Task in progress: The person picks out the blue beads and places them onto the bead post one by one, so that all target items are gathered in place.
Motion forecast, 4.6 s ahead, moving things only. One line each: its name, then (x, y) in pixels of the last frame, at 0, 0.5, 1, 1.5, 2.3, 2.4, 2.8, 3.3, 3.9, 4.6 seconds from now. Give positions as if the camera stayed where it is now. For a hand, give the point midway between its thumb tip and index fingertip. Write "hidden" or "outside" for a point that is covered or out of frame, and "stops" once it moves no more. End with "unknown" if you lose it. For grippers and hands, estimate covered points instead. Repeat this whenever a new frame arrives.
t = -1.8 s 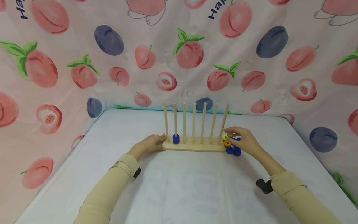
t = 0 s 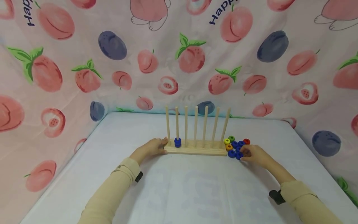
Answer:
blue bead: (239, 156) (240, 157) (240, 157) (240, 158) (240, 158) (240, 159) (236, 158) (230, 158) (217, 156) (195, 146)
right hand: (241, 157) (240, 159) (240, 158) (240, 158) (241, 159) (241, 160) (236, 159) (229, 159) (218, 156) (195, 147)

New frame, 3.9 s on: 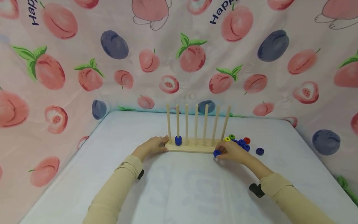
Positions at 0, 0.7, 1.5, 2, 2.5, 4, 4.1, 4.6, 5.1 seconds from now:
blue bead: (217, 154) (195, 144) (186, 135) (184, 131) (181, 128) (178, 107) (178, 105) stops
right hand: (218, 154) (195, 145) (186, 135) (184, 131) (182, 129) (178, 106) (178, 105) stops

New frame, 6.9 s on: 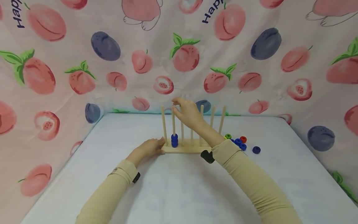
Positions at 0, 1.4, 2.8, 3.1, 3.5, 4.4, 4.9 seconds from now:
right hand: (172, 105) (196, 121) (223, 140) (225, 142) (227, 145) (230, 150) (229, 152)

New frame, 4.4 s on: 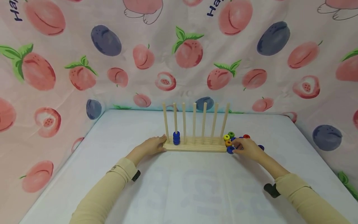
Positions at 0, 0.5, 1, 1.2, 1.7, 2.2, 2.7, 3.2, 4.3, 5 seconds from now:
blue bead: (230, 150) (230, 150) (231, 152) (231, 152) (228, 151) (222, 151) (215, 150) (202, 146) (181, 134) (175, 120)
right hand: (232, 149) (231, 151) (231, 153) (231, 153) (228, 152) (222, 152) (216, 150) (202, 147) (180, 135) (175, 120)

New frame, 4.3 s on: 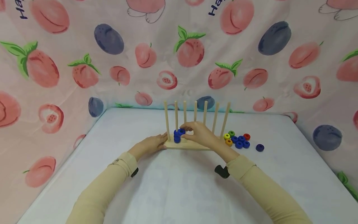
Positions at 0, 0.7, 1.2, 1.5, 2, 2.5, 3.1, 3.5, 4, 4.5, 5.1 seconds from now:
blue bead: (182, 132) (176, 118) (176, 107) (176, 102) (176, 100) (177, 129) stops
right hand: (181, 133) (176, 118) (176, 107) (176, 102) (176, 99) (177, 101) (177, 102) (178, 103) (183, 101) (187, 105) (199, 111)

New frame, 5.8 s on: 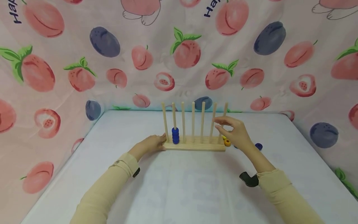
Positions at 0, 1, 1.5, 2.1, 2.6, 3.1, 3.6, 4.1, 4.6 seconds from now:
right hand: (216, 124) (236, 133) (241, 137) (243, 141) (246, 144) stops

